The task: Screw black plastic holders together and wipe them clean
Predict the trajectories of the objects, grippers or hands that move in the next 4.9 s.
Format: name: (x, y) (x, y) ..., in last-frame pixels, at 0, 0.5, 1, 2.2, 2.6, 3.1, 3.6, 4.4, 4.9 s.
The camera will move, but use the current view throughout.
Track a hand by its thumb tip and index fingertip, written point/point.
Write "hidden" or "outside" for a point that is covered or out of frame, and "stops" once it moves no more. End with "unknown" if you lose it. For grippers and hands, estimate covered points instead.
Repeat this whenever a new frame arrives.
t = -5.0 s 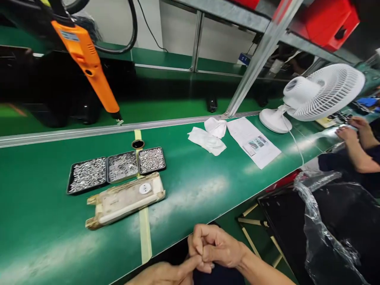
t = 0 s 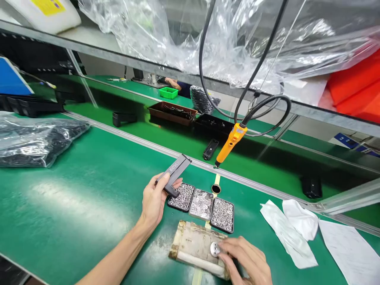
black plastic holder: (175, 174) (228, 227) outside (214, 250) (215, 251) (215, 251) (214, 247) stops
left hand: (170, 174)/(169, 173) (222, 247)/(215, 214) outside/(225, 247) (203, 259)/(209, 223) (200, 252)/(210, 223) (202, 254)/(211, 225) (207, 204)/(205, 207) (208, 246)/(215, 253) (195, 262)/(209, 247)
right hand: (225, 253)/(222, 249) (235, 257)/(228, 215) (251, 279)/(226, 270) (231, 273)/(229, 234) (232, 276)/(228, 233) (231, 271)/(227, 235) (252, 241)/(237, 223) (244, 232)/(234, 223) (242, 231)/(232, 225)

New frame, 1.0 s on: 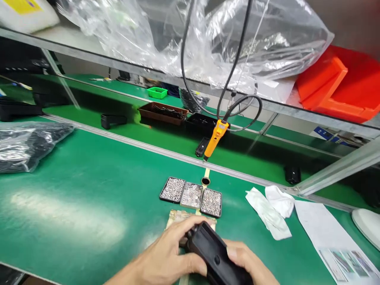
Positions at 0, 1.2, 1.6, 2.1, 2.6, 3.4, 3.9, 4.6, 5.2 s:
black plastic holder: (217, 255) (203, 232) (204, 232) (205, 232) (204, 228) stops
small metal washer: hidden hidden hidden hidden hidden hidden (194, 227) (206, 229) (206, 230)
left hand: (208, 267)/(211, 224) (194, 238)/(198, 208) (191, 232)/(199, 208) (193, 234)/(200, 209) (197, 193)/(196, 197) (197, 226)/(203, 231) (187, 240)/(199, 227) (198, 260)/(208, 230) (176, 190)/(177, 191)
right hand: (231, 244)/(214, 244) (218, 247)/(216, 216) (219, 248)/(216, 215) (218, 244)/(215, 217) (235, 219)/(224, 207) (230, 213)/(221, 208) stops

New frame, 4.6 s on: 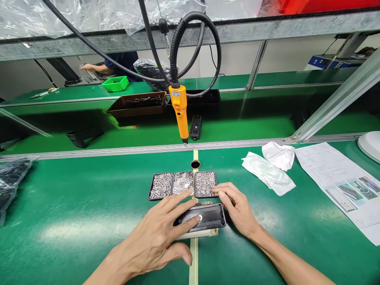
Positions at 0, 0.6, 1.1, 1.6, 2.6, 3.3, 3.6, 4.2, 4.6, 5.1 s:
black plastic holder: (199, 218) (199, 218) (199, 218) (199, 218) (199, 218) (199, 218) (199, 218) (203, 217) (207, 215) (212, 213)
orange electric screwdriver: (180, 112) (180, 112) (180, 112) (187, 125) (195, 143) (176, 153) (171, 154) (191, 131) (186, 135) (185, 138)
left hand: (192, 256)/(199, 220) (163, 187)/(165, 187) (162, 182)/(168, 187) (157, 181)/(168, 180) (187, 198)/(186, 184) (185, 198)/(181, 182) (183, 199)/(180, 183) (189, 238)/(192, 206) unknown
right hand: (220, 193)/(211, 190) (221, 194)/(213, 191) (208, 165)/(208, 155) (182, 135)/(187, 120) (193, 139)/(183, 149) (181, 149)/(176, 157) (175, 153)/(169, 159) (182, 130)/(188, 135) (178, 133)/(184, 135) (175, 135)/(183, 138)

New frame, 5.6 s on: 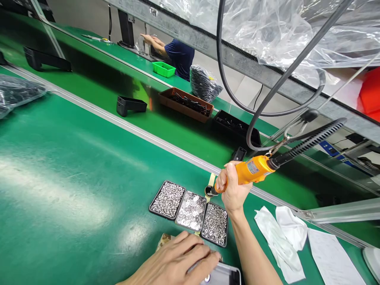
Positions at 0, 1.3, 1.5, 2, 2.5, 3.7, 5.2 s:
black plastic holder: (220, 276) (212, 279) (212, 281) (211, 281) (212, 272) (190, 215) (189, 219)
orange electric screwdriver: (245, 173) hidden hidden hidden hidden (254, 153) (254, 153)
white wiping cloth: (279, 244) (279, 244) (279, 244) (279, 244) (279, 244) (263, 230) (178, 215)
left hand: (206, 265)/(219, 254) outside/(214, 261) outside/(213, 265) outside/(212, 265) outside/(211, 265) (194, 199)/(205, 209) (190, 222)/(195, 199)
right hand: (229, 163)/(230, 168) (307, 278)/(285, 271) (282, 273)/(268, 268) outside outside (302, 249)/(293, 240) (199, 246)/(193, 242)

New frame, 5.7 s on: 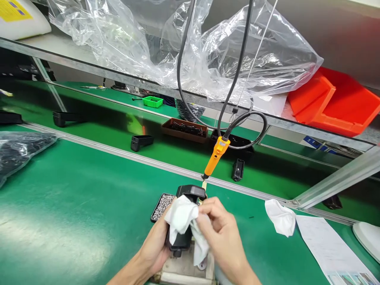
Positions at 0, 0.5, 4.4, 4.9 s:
black plastic holder: (185, 217) (183, 216) (164, 144) (171, 152)
black plastic holder: (141, 142) (141, 142) (141, 142) (155, 139)
white wiping cloth: (185, 222) (187, 214) hidden hidden
left hand: (182, 207)/(187, 201) (179, 199)/(192, 200) (171, 150)/(166, 141) (152, 138)/(148, 137)
right hand: (196, 215)/(194, 221) (194, 220)/(189, 211) unknown

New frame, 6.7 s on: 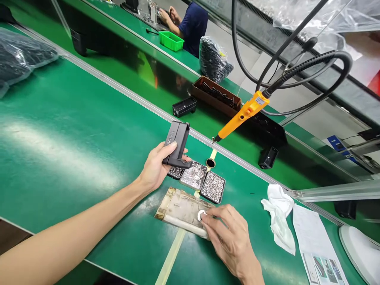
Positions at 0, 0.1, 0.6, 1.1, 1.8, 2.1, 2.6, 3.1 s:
black plastic holder: (178, 144) (179, 145) (178, 145) (184, 149) (229, 188) (225, 185) (227, 188) (211, 213)
left hand: (177, 143)/(181, 143) (177, 143)/(182, 142) (177, 142)/(182, 142) (177, 142)/(192, 147) (213, 178)/(220, 167) (212, 179)/(212, 171) (214, 183)/(216, 170) (191, 216)/(201, 188)
right hand: (208, 225)/(201, 217) (209, 227)/(201, 216) (209, 221)/(204, 216) (218, 214)/(212, 210) (250, 206)/(235, 197) (247, 204)/(236, 196) (252, 203)/(236, 191) (222, 230)/(236, 206)

